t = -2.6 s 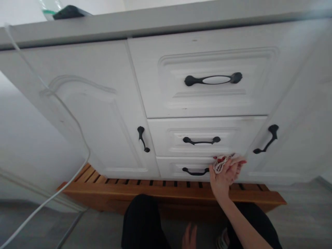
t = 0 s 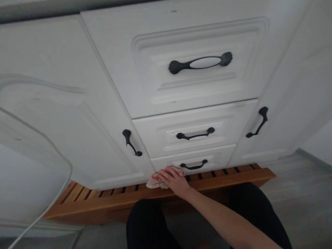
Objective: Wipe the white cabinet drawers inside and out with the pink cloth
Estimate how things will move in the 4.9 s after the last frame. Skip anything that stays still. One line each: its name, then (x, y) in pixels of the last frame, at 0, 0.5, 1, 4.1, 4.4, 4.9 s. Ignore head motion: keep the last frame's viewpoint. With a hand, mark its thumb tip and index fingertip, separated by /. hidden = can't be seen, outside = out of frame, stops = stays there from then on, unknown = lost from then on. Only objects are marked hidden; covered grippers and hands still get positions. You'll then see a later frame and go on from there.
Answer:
pink cloth with red print: (162, 178) (211, 171) (230, 185) (198, 209) (207, 222) (214, 232)
right hand: (169, 180)/(160, 174) (220, 171)/(206, 174) (239, 191)/(230, 184) (200, 225)/(199, 206) (218, 216)/(212, 209) (228, 223)/(216, 221)

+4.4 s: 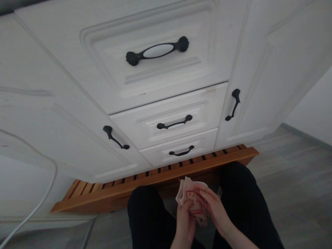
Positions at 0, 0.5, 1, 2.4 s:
pink cloth with red print: (192, 198) (198, 204) (203, 205) (202, 201)
left hand: (191, 198)/(190, 191) (188, 200)/(191, 196) (199, 206)/(195, 192) (189, 199)/(196, 195)
right hand: (200, 192)/(198, 187) (209, 196)/(201, 196) (206, 196)/(200, 197) (201, 195)/(197, 193)

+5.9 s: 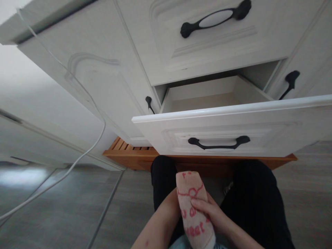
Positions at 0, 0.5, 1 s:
right hand: (191, 204)/(186, 198) (189, 199)/(185, 189) (191, 206)/(184, 193)

